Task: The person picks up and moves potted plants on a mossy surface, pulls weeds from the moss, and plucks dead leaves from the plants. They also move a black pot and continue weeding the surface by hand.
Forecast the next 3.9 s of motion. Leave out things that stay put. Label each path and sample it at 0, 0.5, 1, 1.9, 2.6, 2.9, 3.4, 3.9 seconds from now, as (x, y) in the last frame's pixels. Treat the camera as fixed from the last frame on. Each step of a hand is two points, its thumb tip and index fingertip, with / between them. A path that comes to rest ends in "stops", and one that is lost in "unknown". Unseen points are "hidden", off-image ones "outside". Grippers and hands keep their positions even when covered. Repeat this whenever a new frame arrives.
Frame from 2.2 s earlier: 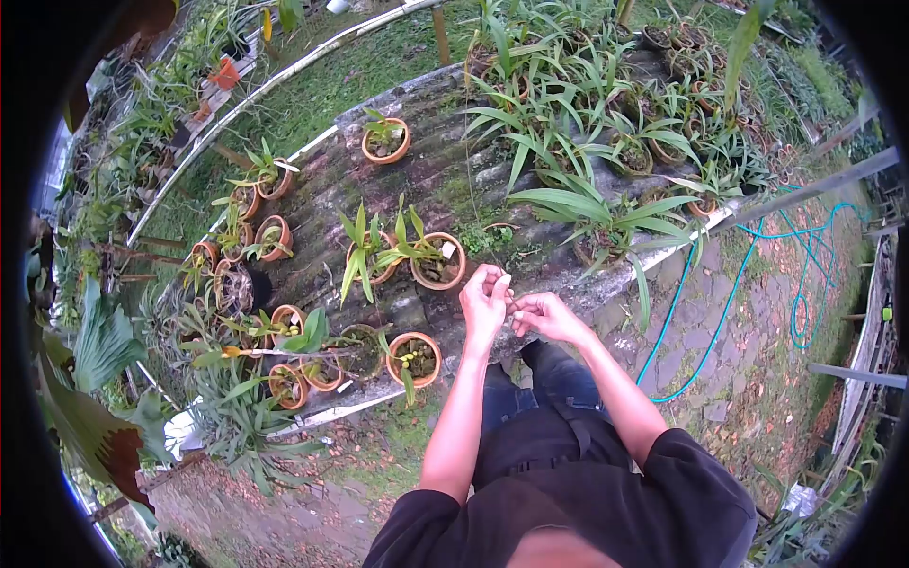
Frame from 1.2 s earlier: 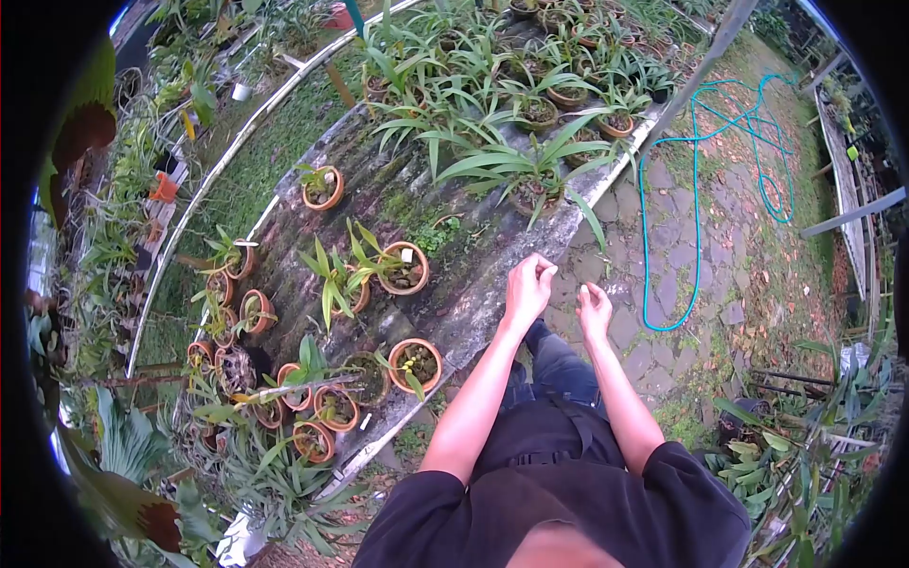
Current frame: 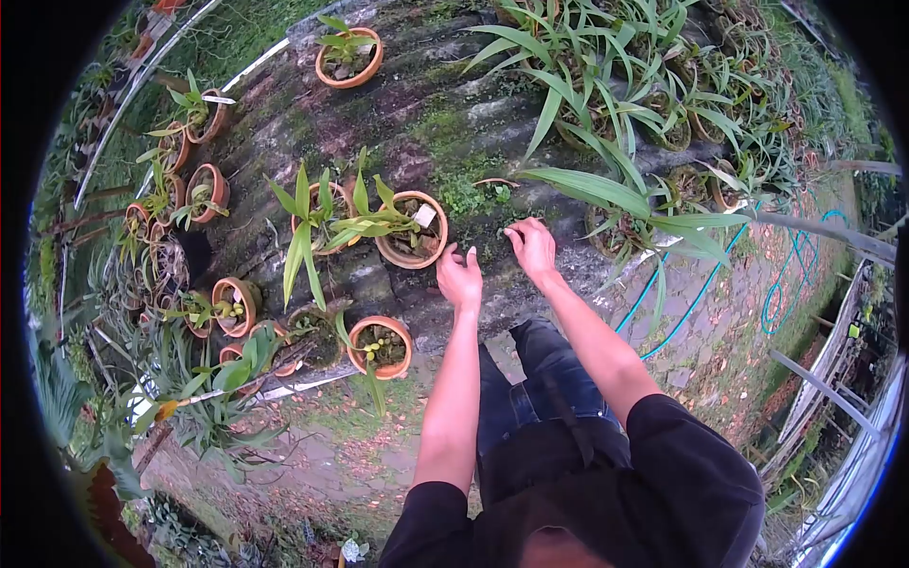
small weed sprig: hidden hidden (524, 220) (524, 220) (524, 220) (524, 220) (532, 217) (502, 269)
left hand: (472, 250)/(456, 248) (477, 249)/(471, 252) (485, 252)/(480, 250) (464, 263)/(455, 255) (475, 298)/(472, 305) (471, 281)/(470, 288) (529, 220)/(526, 216) (502, 269)/(501, 267)
right hand: (506, 232)/(513, 229) (516, 229)/(521, 229) (542, 264)/(547, 264) (584, 349)/(596, 334) (488, 278)/(492, 273) (494, 274)/(498, 274) (572, 291)/(576, 282) (543, 220)/(549, 221)

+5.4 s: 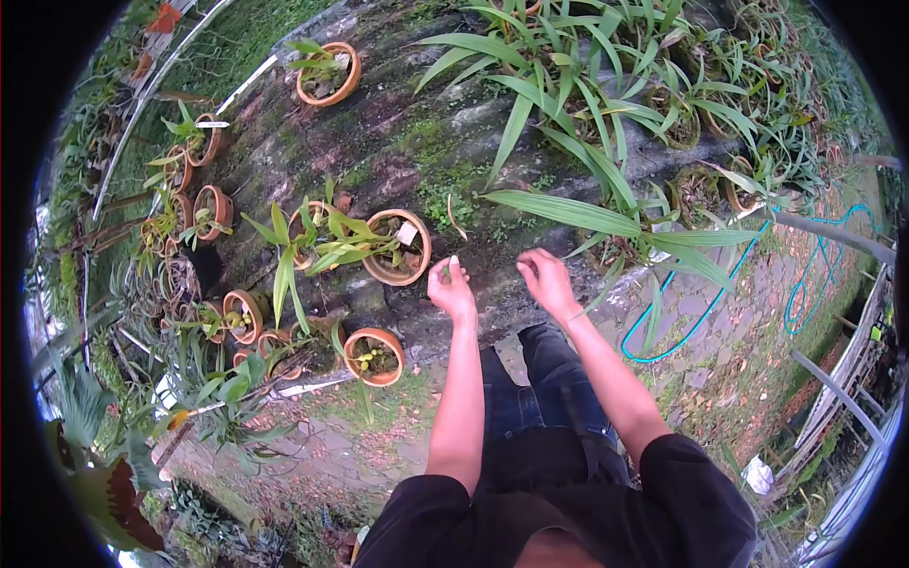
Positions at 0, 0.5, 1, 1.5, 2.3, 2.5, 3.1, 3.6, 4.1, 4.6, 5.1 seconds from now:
thin curved dry leaf: (452, 216) (428, 217) (424, 224) (502, 304) hidden hidden hidden hidden hidden hidden hidden
small weed sprig: (446, 274) (434, 330) (441, 326) (502, 304) hidden hidden hidden hidden hidden hidden hidden
left hand: (453, 257)/(449, 259) (437, 316)/(434, 318) (443, 312)/(442, 315) (499, 291)/(503, 290) (498, 384)/(501, 385) (479, 384)/(487, 388) (490, 340)/(486, 340) (460, 201)/(438, 189) (457, 209)/(455, 205) (450, 253)/(448, 251) (465, 231)/(475, 232)
right hand: (520, 266)/(523, 262) (457, 222)/(461, 215) (445, 220)/(451, 218) (513, 306)/(519, 299) (602, 396)/(614, 391) (590, 397)/(598, 395) (566, 381)/(572, 370) (572, 334)/(576, 327) (538, 288)/(538, 284) (442, 198)/(445, 192) (488, 243)/(484, 234)

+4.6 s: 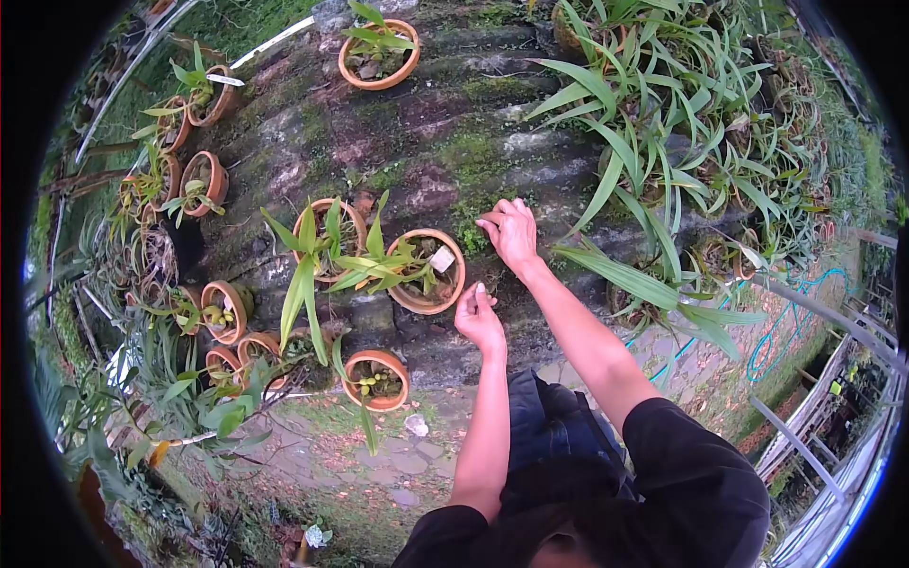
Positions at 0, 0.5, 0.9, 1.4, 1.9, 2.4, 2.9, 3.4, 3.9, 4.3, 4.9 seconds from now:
left hand: (479, 285)/(476, 282) (500, 266)/(510, 268) (496, 270)/(503, 279) (481, 293)/(491, 299) (545, 343)/(561, 344) (572, 388)/(565, 390) (502, 346)/(497, 344) (500, 343)/(496, 340) (500, 345)/(497, 344) (502, 345)/(498, 356) (503, 344)/(500, 354)
right hand: (481, 226)/(485, 219) (530, 287)/(527, 276) (573, 230)/(591, 225) (557, 248)/(561, 246) (565, 361)/(567, 347) (592, 396)/(596, 384) (518, 287)/(519, 283) (486, 308)/(485, 309) (506, 291)/(507, 286) (475, 248)/(492, 238) (470, 238)/(470, 234)

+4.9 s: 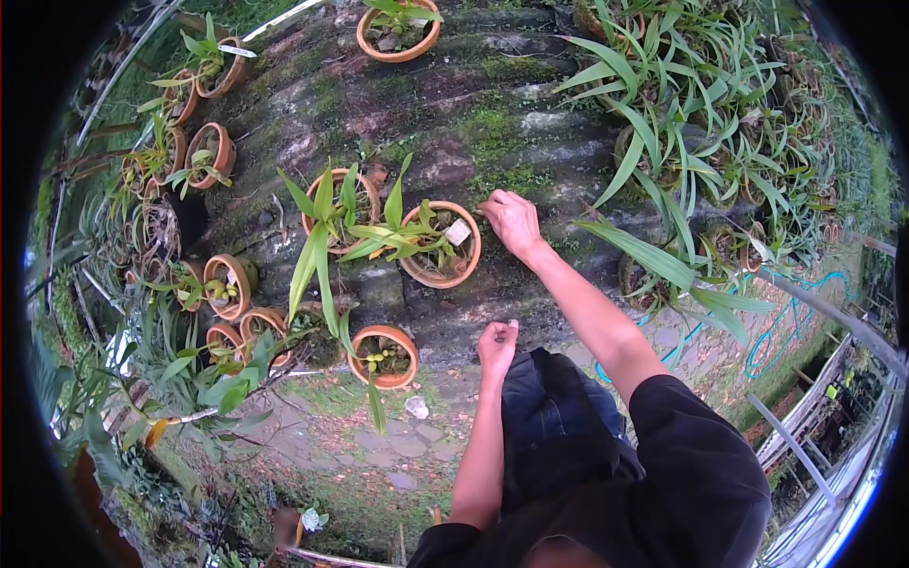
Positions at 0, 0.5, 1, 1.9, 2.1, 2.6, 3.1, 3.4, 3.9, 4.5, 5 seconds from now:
terracotta pot with orchid and white tag: (440, 244) (440, 244) (440, 244) (440, 244) (440, 244) (439, 243) (413, 286) stops
left hand: (514, 323)/(510, 333) (516, 324)/(511, 331) (513, 322)/(510, 328) (517, 366)/(494, 336) (516, 366)/(491, 332) (514, 361)/(488, 331) (519, 356)/(491, 328) stops
right hand: (485, 213)/(486, 209) (473, 185)/(488, 182) (525, 252)/(537, 253) (560, 370)/(564, 356) (525, 328)/(530, 314) (465, 251)/(469, 224) (438, 290)/(439, 263) (448, 286)/(450, 263) (527, 239)/(529, 235) (546, 247)/(557, 241) (555, 235)/(563, 240)

